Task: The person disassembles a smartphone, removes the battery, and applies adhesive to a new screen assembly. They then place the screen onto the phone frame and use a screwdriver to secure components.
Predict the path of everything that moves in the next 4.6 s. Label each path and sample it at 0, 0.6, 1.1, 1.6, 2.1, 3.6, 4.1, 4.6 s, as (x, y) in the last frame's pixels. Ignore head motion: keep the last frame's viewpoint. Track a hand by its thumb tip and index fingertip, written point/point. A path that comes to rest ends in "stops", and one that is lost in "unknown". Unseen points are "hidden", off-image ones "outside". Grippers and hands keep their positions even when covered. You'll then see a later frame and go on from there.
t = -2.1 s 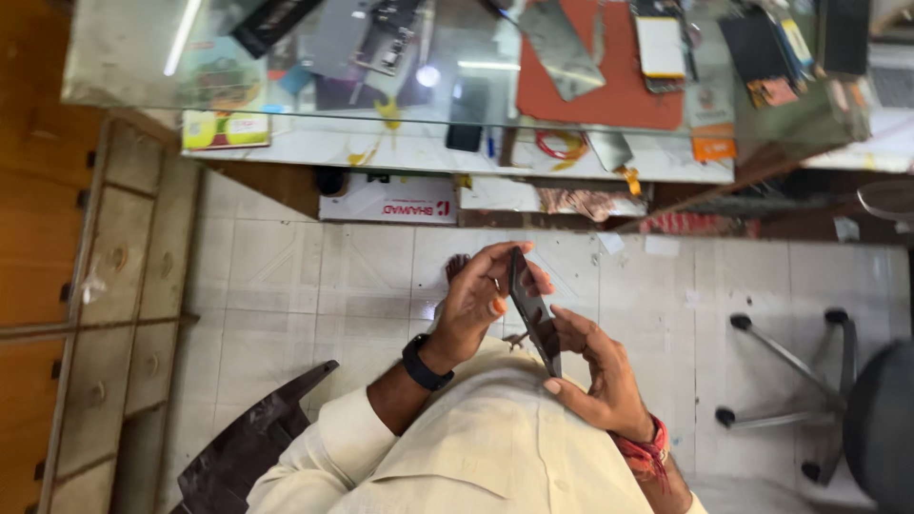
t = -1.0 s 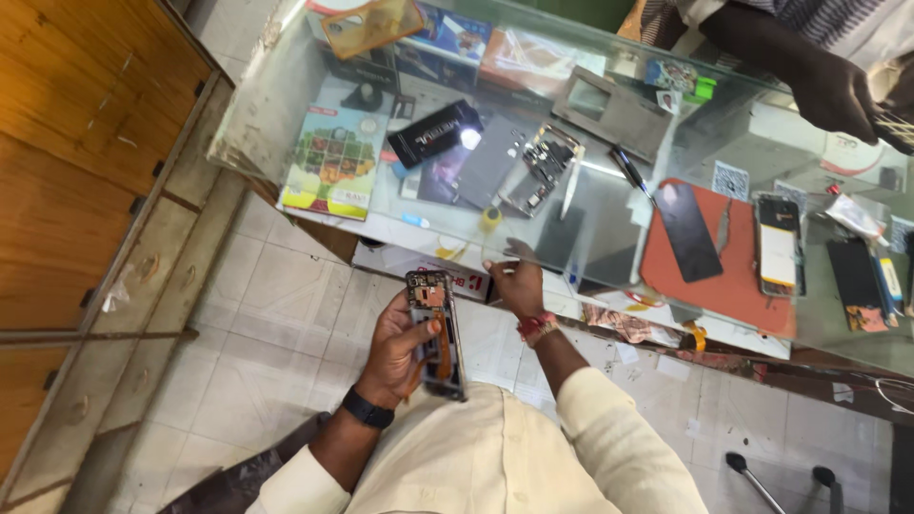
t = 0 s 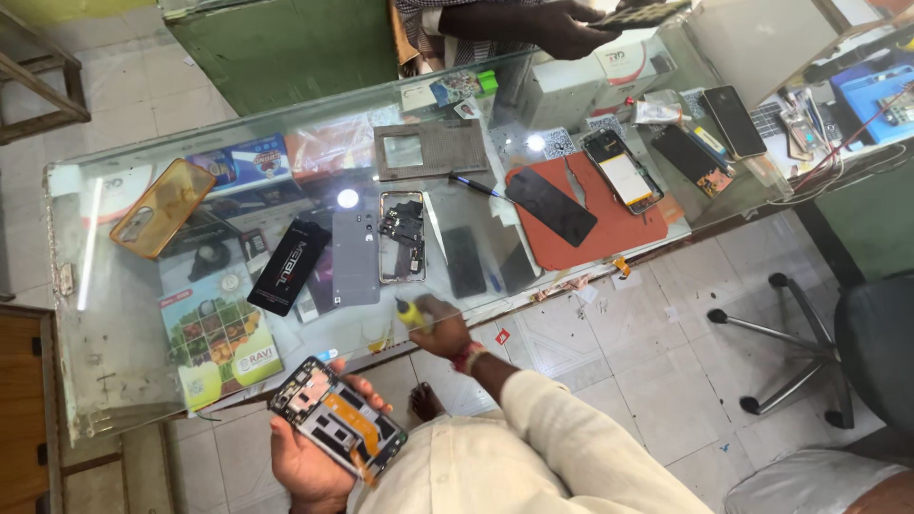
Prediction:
smartphone frame with black screen: (338, 420) (391, 319) (505, 252) (546, 209) (521, 192) (502, 191) stops
yellow squeeze bottle with needle tip: (413, 317) (570, 383) (608, 305) (597, 258) (565, 240) (559, 242) (564, 244) (570, 252)
left hand: (272, 418)/(339, 365) (333, 300)/(387, 270) (488, 234)/(481, 223) (480, 202)/(525, 164) (469, 173)/(502, 156) (463, 160)/(486, 160) stops
right hand: (395, 320)/(404, 290) (555, 395)/(559, 372) (623, 307)/(616, 281) (622, 247)/(620, 219) (583, 223)/(590, 186) (567, 216)/(568, 186) (576, 219)/(571, 194) (579, 229)/(574, 204)

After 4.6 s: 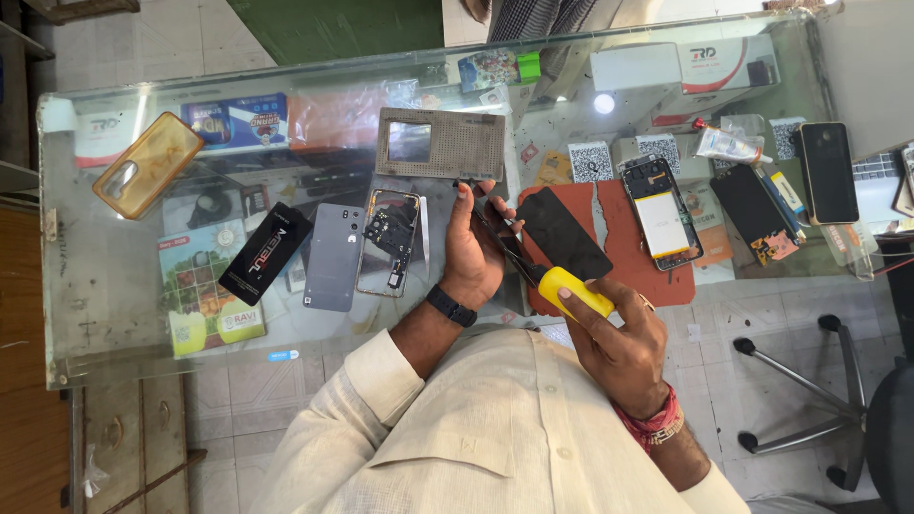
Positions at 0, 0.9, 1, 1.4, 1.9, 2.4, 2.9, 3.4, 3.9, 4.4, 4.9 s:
smartphone frame with black screen: (496, 231) (495, 228) (494, 229) (497, 227) (497, 227) (511, 253) (524, 286) (518, 287) stops
yellow squeeze bottle with needle tip: (573, 294) (581, 309) (583, 311) (585, 317) (591, 325) (631, 329) (643, 304) (596, 315) (587, 317) (582, 319) (577, 323)
left hand: (457, 189)/(488, 189) (457, 185)/(488, 185) (457, 186)/(488, 186) (452, 185)/(488, 185) (445, 185)/(486, 187) (451, 203)/(541, 205) (484, 250)/(570, 252) (465, 226)/(532, 242) (471, 230)/(533, 243) (471, 232)/(528, 243) (462, 228)/(526, 241)
right hand: (566, 312)/(561, 291) (579, 326)/(570, 308) (580, 327)/(570, 309) (578, 331)/(573, 315) (583, 338)/(578, 323) (610, 348)/(636, 316) (618, 322)/(649, 290) (583, 323)/(613, 296) (572, 325)/(602, 298) (564, 326)/(595, 300) (559, 329)/(590, 303)

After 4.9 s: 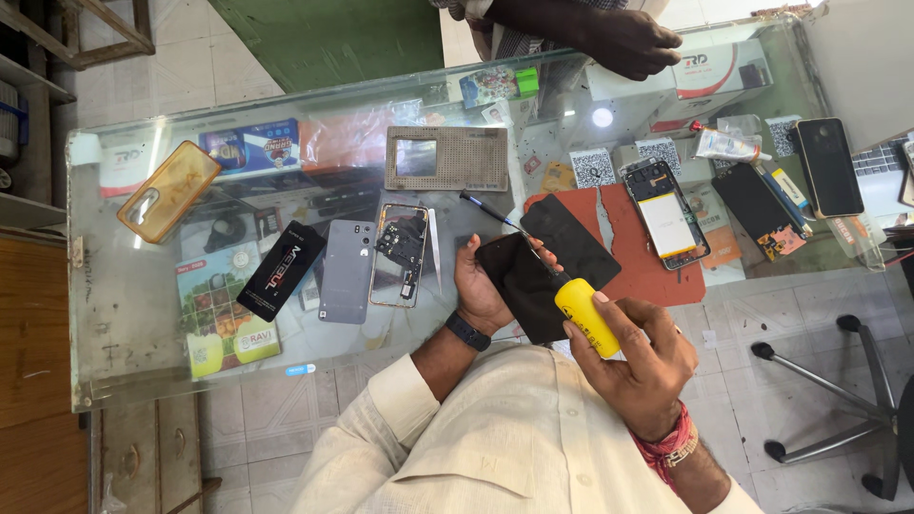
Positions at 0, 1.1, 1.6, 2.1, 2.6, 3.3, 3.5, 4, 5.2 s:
smartphone frame with black screen: (524, 288) (517, 282) (515, 278) (511, 265) (507, 252) (498, 237) (503, 227) (548, 181) (559, 175)
yellow squeeze bottle with needle tip: (588, 317) (585, 331) (590, 335) (596, 333) (604, 331) (614, 337) (624, 332) (669, 310) (663, 298)
left hand: (471, 235)/(534, 244) (462, 231)/(525, 237) (459, 229)/(522, 236) (453, 218)/(518, 226) (446, 204)/(510, 208) (431, 194)/(493, 188) (432, 187)/(490, 174) (463, 150)/(522, 114) (477, 147)/(537, 109)
right hand: (571, 324)/(600, 296) (571, 338)/(597, 308) (575, 341)/(599, 312) (582, 340)/(604, 310) (588, 341)/(611, 308) (597, 343)/(626, 315) (606, 337)/(641, 311) (645, 307)/(697, 295) (639, 291)/(694, 283)

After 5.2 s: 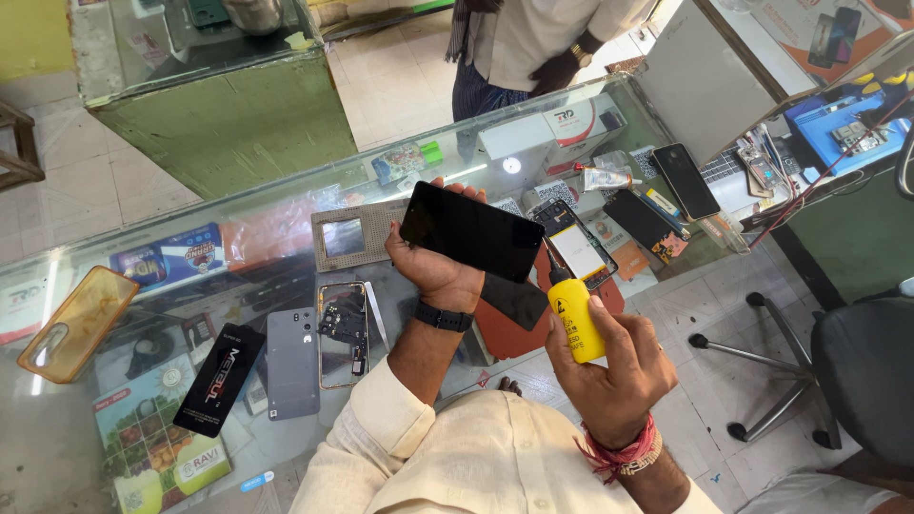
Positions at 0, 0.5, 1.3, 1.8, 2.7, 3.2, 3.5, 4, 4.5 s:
smartphone frame with black screen: (471, 231) (474, 231) (471, 237) (462, 236) (431, 271) (444, 283) (454, 289) (478, 306) (464, 302)
yellow squeeze bottle with needle tip: (576, 318) (577, 318) (555, 330) (542, 348) (716, 370) (661, 356) (663, 299) (623, 247) hidden
left hand: (394, 222)/(439, 181) (398, 221)/(442, 181) (398, 228)/(439, 190) (390, 231)/(429, 192) (364, 254)/(410, 220) (386, 254)/(430, 234) (391, 271)/(437, 244) (419, 309)/(450, 263) (401, 302)/(439, 258)
right hand: (556, 317)/(594, 301) (557, 316)/(596, 299) (538, 329)/(567, 310) (525, 348)/(551, 328) (733, 389)/(719, 361) (657, 345)/(666, 336) (646, 284)/(670, 271) (608, 236)/(614, 234) (581, 283)/(584, 269)

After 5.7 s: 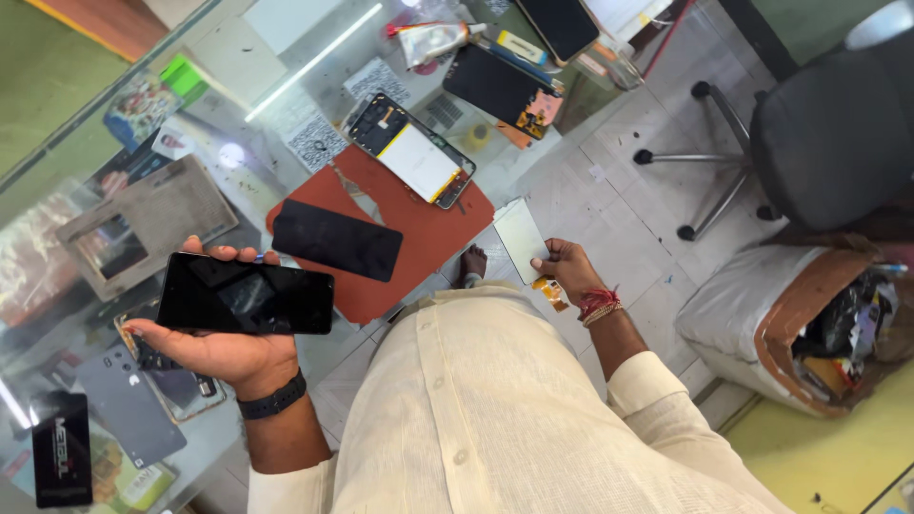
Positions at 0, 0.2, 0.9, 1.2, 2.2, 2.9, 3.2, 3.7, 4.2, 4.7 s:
smartphone frame with black screen: (247, 294) (261, 281) (287, 316) (302, 342) (159, 319) (159, 276) (167, 282) (161, 281) (129, 307) (127, 294)
thin silver display panel with orange flex cable: (523, 241) (526, 242) (524, 301) (374, 278) (53, 333) (88, 273) (113, 267) (105, 284) (63, 292) (97, 243)
left hand: (118, 332)/(201, 254) (136, 309)/(219, 234) (222, 335)/(254, 255) (320, 355)/(297, 266) (152, 293)/(97, 265) (204, 248)/(121, 232) (220, 252)/(135, 233) (211, 254)/(125, 236) (64, 296)/(28, 245) (62, 281)/(21, 234)
right hand: (520, 254)/(519, 246) (525, 253)/(524, 247) (540, 308)/(529, 300) (413, 276)/(392, 275) (64, 381)/(16, 287) (86, 295)/(67, 233) (112, 291)/(99, 228) (119, 295)/(66, 215) (159, 357)/(152, 335) (218, 404)/(263, 410)

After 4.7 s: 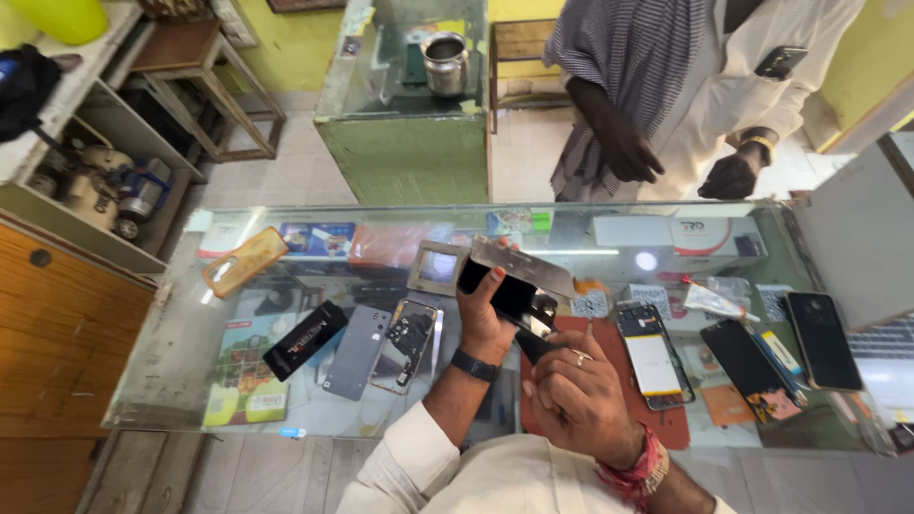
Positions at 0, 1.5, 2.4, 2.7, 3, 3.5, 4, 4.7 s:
smartphone frame with black screen: (506, 296) (532, 307) (531, 296) stops
thin silver display panel with orange flex cable: (523, 267) (555, 280) (542, 274) (540, 272) (541, 272) (539, 265) (552, 271) (550, 276)
left hand: (502, 270)/(496, 241) (559, 301)/(526, 261) (564, 292)/(534, 262) (562, 291)/(533, 260) (563, 291)/(532, 260) (557, 289)/(525, 256) (552, 290)/(525, 257) (550, 292)/(521, 256)
right hand: (526, 380)/(557, 402) (564, 303)/(548, 255) (557, 295)/(533, 247) (552, 292)/(537, 244) (551, 294)/(538, 239) (545, 317)/(550, 247) (529, 366)/(542, 320) (533, 347)/(543, 328)

